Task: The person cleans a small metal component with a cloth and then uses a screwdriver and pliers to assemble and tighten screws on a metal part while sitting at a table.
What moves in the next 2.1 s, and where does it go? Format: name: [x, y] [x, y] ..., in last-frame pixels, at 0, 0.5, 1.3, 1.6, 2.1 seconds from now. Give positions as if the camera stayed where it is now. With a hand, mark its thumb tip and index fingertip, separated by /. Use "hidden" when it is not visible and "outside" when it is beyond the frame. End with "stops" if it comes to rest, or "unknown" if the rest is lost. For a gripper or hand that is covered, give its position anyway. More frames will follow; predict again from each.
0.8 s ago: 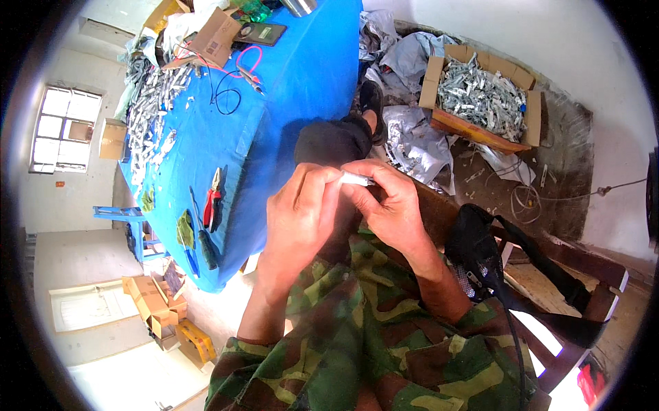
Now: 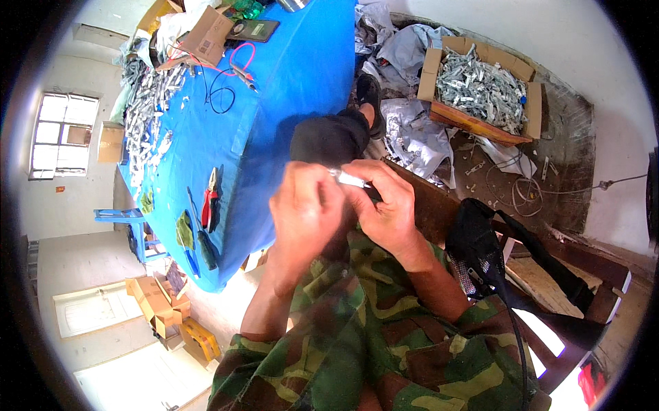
silver metal component: [352, 180] [374, 158] [416, 151] [427, 149] [357, 142]
left hand: [315, 172]/[312, 174] [324, 175]/[324, 169] [395, 160]/[398, 157] [455, 77]/[445, 52] [332, 165]/[333, 157]
right hand: [351, 182]/[353, 166] [377, 169]/[371, 152] [433, 148]/[401, 145] [448, 145]/[408, 139] [361, 147]/[356, 136]

